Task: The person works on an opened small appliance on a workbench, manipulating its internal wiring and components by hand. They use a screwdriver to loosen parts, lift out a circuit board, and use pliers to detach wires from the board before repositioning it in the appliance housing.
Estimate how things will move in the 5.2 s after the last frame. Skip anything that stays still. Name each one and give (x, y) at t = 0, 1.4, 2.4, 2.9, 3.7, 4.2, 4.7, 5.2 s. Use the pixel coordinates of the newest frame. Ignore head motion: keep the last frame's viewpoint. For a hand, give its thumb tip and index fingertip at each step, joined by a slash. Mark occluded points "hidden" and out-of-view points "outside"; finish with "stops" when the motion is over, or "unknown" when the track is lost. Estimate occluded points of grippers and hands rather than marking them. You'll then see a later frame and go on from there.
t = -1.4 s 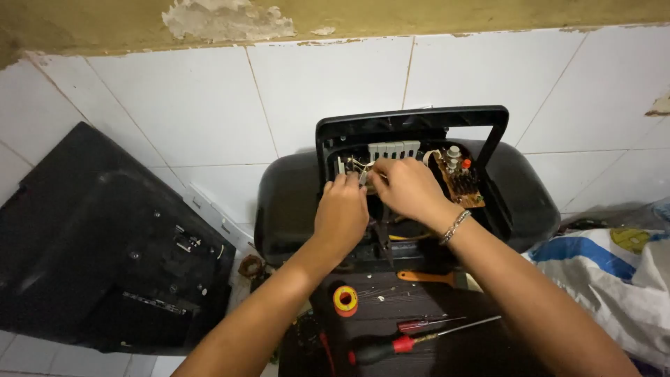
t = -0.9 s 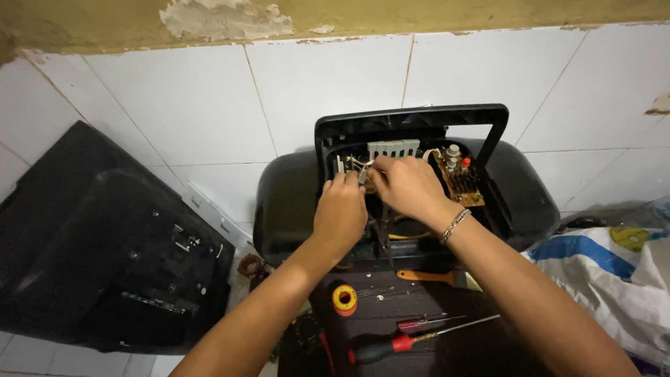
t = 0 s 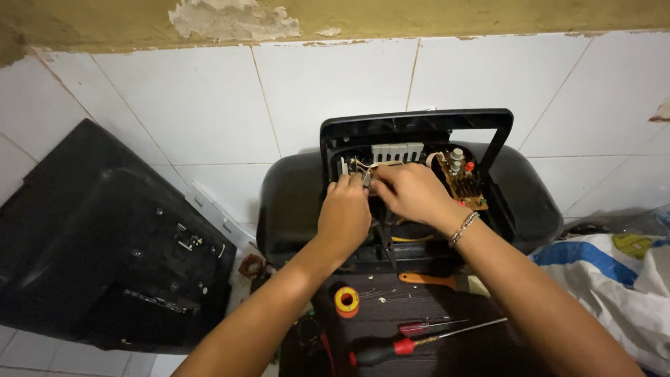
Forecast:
red utility knife: (460, 203) (457, 206) (460, 191) (461, 183) stops
right hand: (377, 183)/(386, 191) (380, 178)/(385, 183) (389, 177)/(393, 171) (388, 187)/(392, 180) (384, 192)/(385, 184) stops

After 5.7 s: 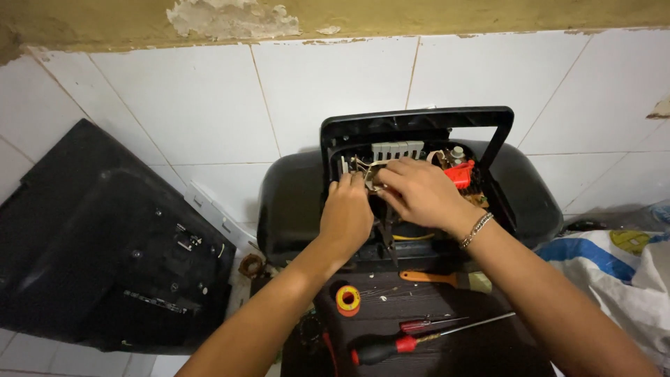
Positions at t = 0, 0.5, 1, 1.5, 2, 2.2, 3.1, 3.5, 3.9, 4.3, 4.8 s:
red utility knife: (456, 176) (471, 194) (439, 241) (407, 234) (401, 237) (400, 238) (426, 245) (444, 243) hidden hidden hidden
right hand: (382, 191)/(382, 182) (394, 177)/(399, 172) (386, 178)/(389, 179) (376, 180)/(376, 190) (373, 180)/(372, 191) (372, 179)/(373, 191) (380, 179)/(381, 184) (379, 183)/(379, 185) (383, 180)/(383, 182) stops

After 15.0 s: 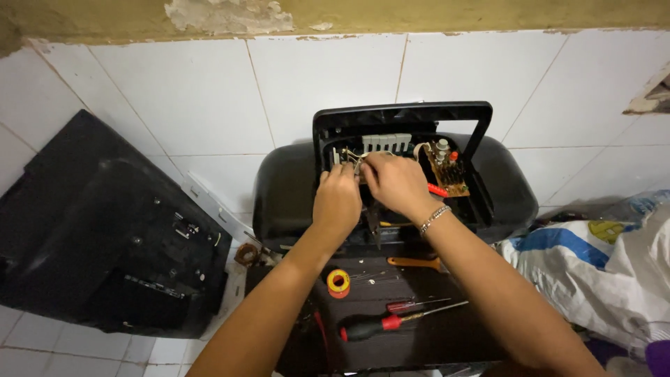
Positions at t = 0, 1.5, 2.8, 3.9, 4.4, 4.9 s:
right hand: (365, 167)/(373, 174) (371, 163)/(375, 166) (365, 169)/(371, 172) (367, 179)/(371, 172) stops

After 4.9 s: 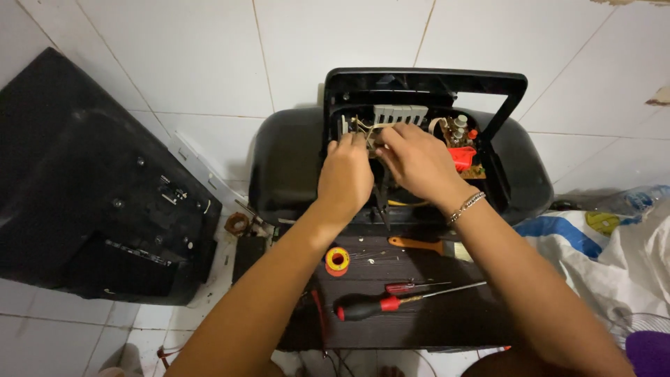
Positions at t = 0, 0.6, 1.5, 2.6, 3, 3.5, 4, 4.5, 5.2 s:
red utility knife: (460, 157) (462, 167) (458, 170) (460, 177) (458, 178) (456, 178) (453, 183) (453, 183) (450, 188)

